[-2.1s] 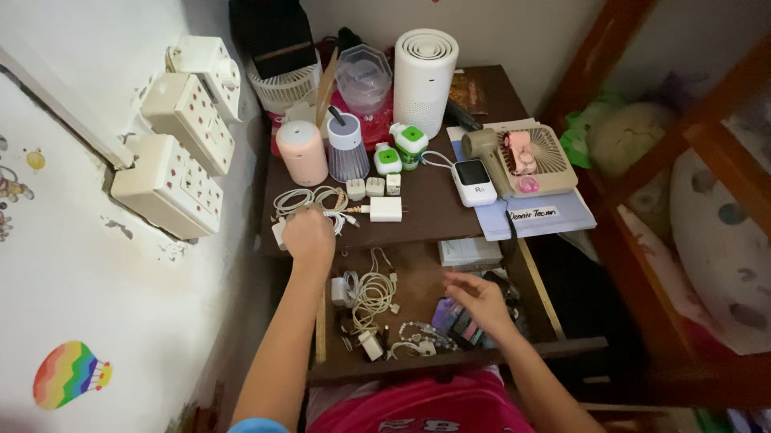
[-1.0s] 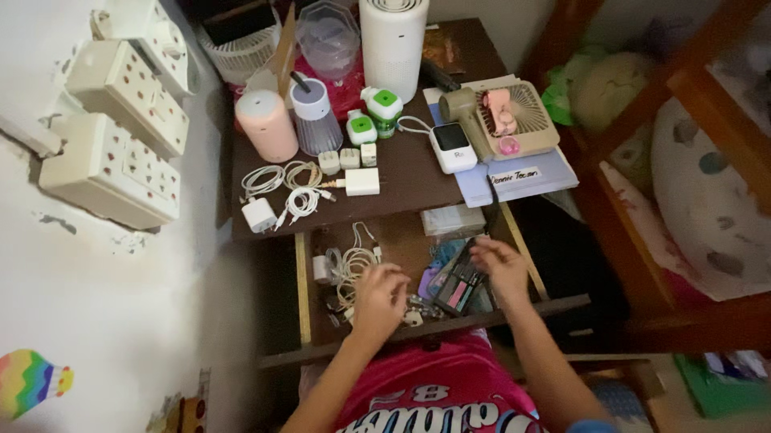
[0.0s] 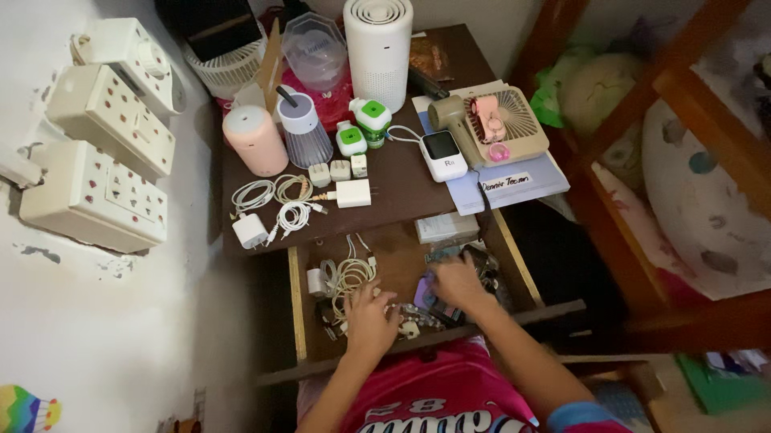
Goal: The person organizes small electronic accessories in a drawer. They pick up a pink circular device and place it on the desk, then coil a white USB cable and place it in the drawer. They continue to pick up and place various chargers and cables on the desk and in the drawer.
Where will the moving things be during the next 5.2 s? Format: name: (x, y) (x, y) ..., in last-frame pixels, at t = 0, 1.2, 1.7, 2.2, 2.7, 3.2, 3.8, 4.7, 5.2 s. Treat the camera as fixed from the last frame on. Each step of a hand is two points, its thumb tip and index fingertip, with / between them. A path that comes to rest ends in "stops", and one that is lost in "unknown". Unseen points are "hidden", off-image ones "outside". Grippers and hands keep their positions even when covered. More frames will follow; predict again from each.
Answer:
small blue cartoon figure: hidden (382, 281) (372, 169) stops
white charger with pink label: (316, 281) (316, 281) (316, 281) (316, 281) (316, 281) (316, 281) (320, 279) (329, 274) (346, 270)
left hand: (397, 311)/(393, 297) (374, 282)/(373, 276) (365, 303)/(366, 295) (367, 308)/(367, 300) (379, 315)/(376, 307) (342, 278)/(349, 266) (324, 284)/(323, 279) (335, 291)/(315, 259) (353, 285)/(333, 257)
right hand: (431, 287)/(429, 267) (385, 288)/(380, 276) (375, 175)/(374, 163) (366, 171)/(370, 158) (372, 174)/(376, 152) (396, 191)/(399, 165) (417, 217)/(414, 204) (408, 253)/(400, 236) (390, 289)/(385, 275)

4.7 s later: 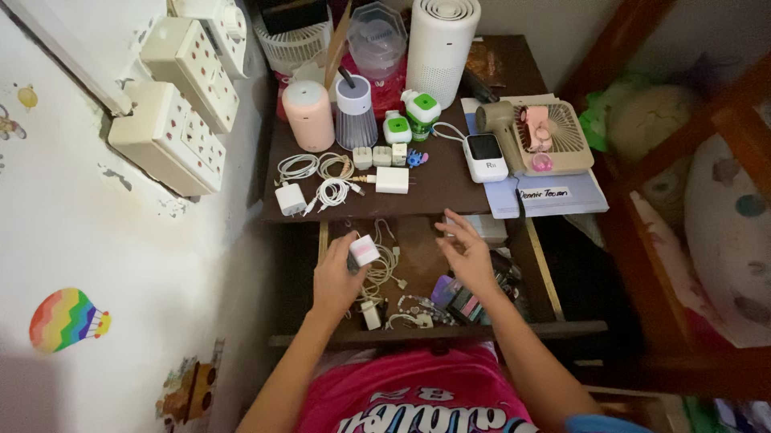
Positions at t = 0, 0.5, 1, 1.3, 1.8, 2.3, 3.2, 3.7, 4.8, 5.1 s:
white charger with pink label: (364, 250) (380, 249) (408, 274) (411, 275) (432, 278) (440, 287) (463, 267) (490, 267) (478, 267) (479, 269)
white coiled cable with loose ends: (333, 192) (333, 192) (333, 192) (333, 192) (333, 192) (333, 181) (318, 174) (333, 181) stops
left hand: (368, 267)/(355, 232) (385, 264)/(371, 234) (406, 288)/(406, 262) (407, 292)/(409, 270) (368, 244)/(371, 235) (333, 195)/(330, 189) (317, 187)/(316, 179) (325, 191)/(331, 179) (360, 244)/(361, 243) (359, 245)/(358, 247)
right hand: (442, 243)/(437, 225) (416, 277)/(412, 262) (409, 272)/(410, 261) (415, 269)/(413, 264) (437, 275)/(438, 261) (442, 284)/(444, 267) (475, 262)/(468, 256) (501, 258)/(484, 263) (494, 259)/(477, 258) (494, 259)/(477, 260)

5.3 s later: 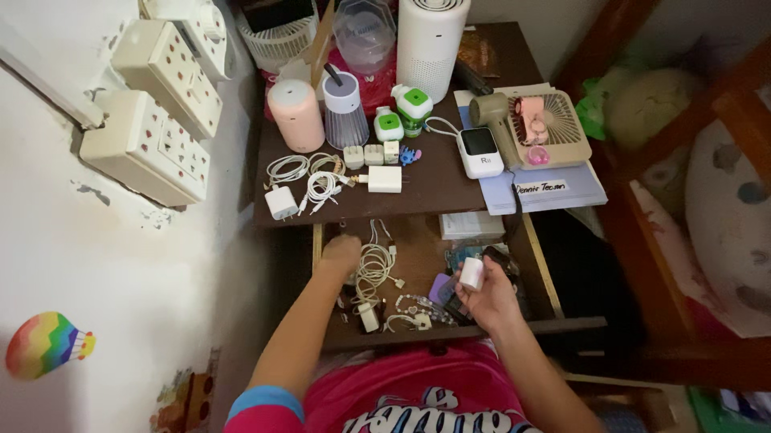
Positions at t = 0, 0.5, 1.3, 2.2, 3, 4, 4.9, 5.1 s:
white charger with pink label: (472, 273) (470, 283) (460, 275) (401, 154) (428, 142) (413, 139) stops
white cable in a neat oval coil: hidden (359, 249) (378, 247) (374, 272) (376, 274) (377, 275) (388, 249) (391, 247)
left hand: (351, 253)/(350, 254) (358, 255)/(356, 249) (357, 246)/(358, 236) (356, 280)/(356, 273) (357, 278)/(358, 274) (360, 277)/(361, 272) (368, 255)/(368, 249) (372, 258)/(371, 250)
right hand: (489, 258)/(469, 262) (485, 255)/(472, 266) (469, 267)/(461, 258) (405, 157)/(411, 142) (421, 156)/(438, 135) (408, 148)/(429, 134) (411, 248)/(404, 237) (416, 248)/(408, 235)

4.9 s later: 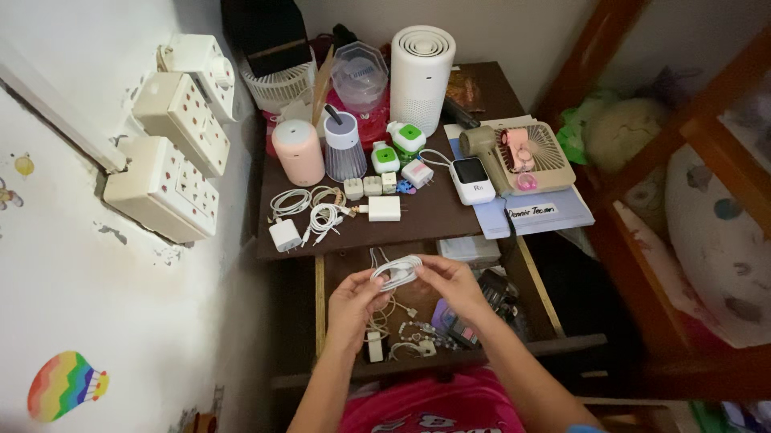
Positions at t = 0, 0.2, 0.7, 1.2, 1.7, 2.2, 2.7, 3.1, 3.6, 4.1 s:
white cable in a neat oval coil: (396, 272) (400, 270) (407, 272) (412, 266) (410, 269) (418, 254) (416, 235) (370, 232) (319, 213) (317, 213)
left hand: (379, 279)/(378, 273) (382, 281)/(381, 274) (396, 293)/(390, 283) (409, 304)/(417, 293) (409, 307)/(417, 298) (406, 315)/(415, 305) (397, 328)/(401, 318) stops
right hand: (419, 270)/(412, 260) (424, 270)/(416, 258) (429, 265)/(422, 251) (422, 268)/(413, 250) (422, 267)/(413, 248) (428, 252)/(424, 236) (424, 228)/(421, 215) (381, 234)/(381, 214) (330, 210)/(331, 197) (327, 204)/(335, 190)

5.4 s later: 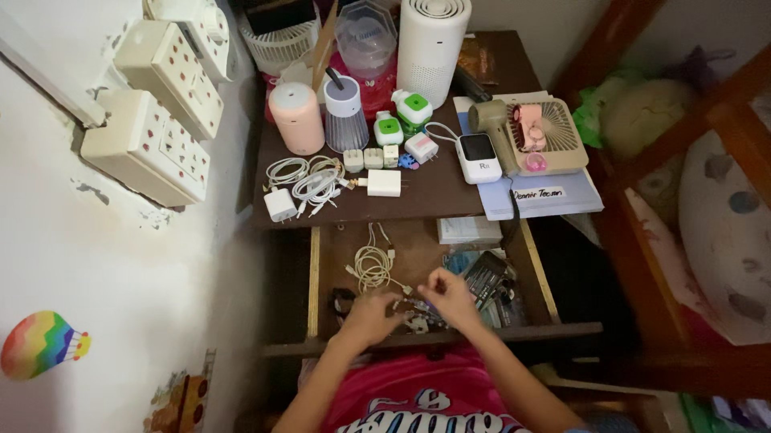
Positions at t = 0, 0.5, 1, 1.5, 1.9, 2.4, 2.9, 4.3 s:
short white USB cable: (376, 232) (376, 232) (376, 232) (376, 232) (386, 246) (399, 265) (416, 288) (453, 253)
left hand: (406, 317)/(398, 298) (407, 320)/(402, 307) (409, 319)/(400, 307) (383, 256)/(384, 249) (379, 246)/(379, 246) (397, 257)/(394, 253) (414, 280)/(417, 273) (382, 290)/(384, 288)
right hand: (421, 289)/(431, 291) (408, 320)/(404, 305) (413, 311)/(409, 300) (415, 310)/(413, 298) (415, 312)/(416, 304) (416, 311)/(417, 303) (415, 300)/(418, 281) (450, 227)/(436, 233)

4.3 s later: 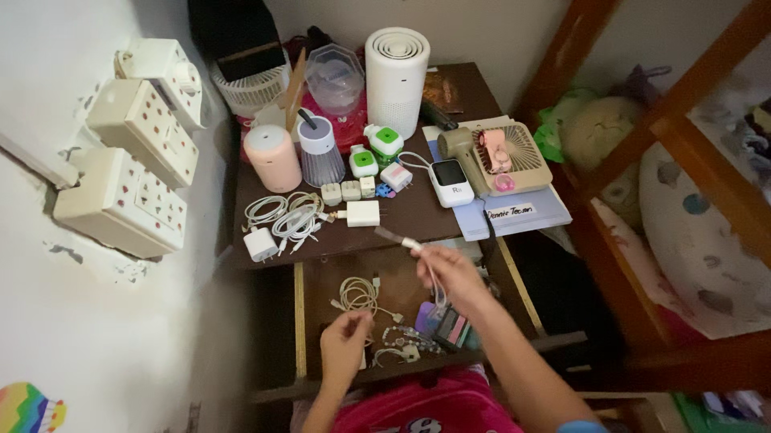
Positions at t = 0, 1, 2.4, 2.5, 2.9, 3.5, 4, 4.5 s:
short white USB cable: (431, 274) (455, 175) (469, 186) stops
left hand: (367, 319)/(369, 316) (368, 322)/(366, 318) (340, 314)/(349, 305) (342, 310)/(351, 302) (359, 327)/(356, 319) (348, 328)/(349, 311) (342, 327)/(343, 310) (356, 308)/(355, 292)
right hand: (425, 250)/(413, 256) (455, 175)/(461, 170) (390, 310)/(384, 303) (389, 310)/(384, 301) (388, 339)/(386, 326) (400, 302)/(400, 287) (394, 305)/(396, 292) (385, 311)/(382, 300)

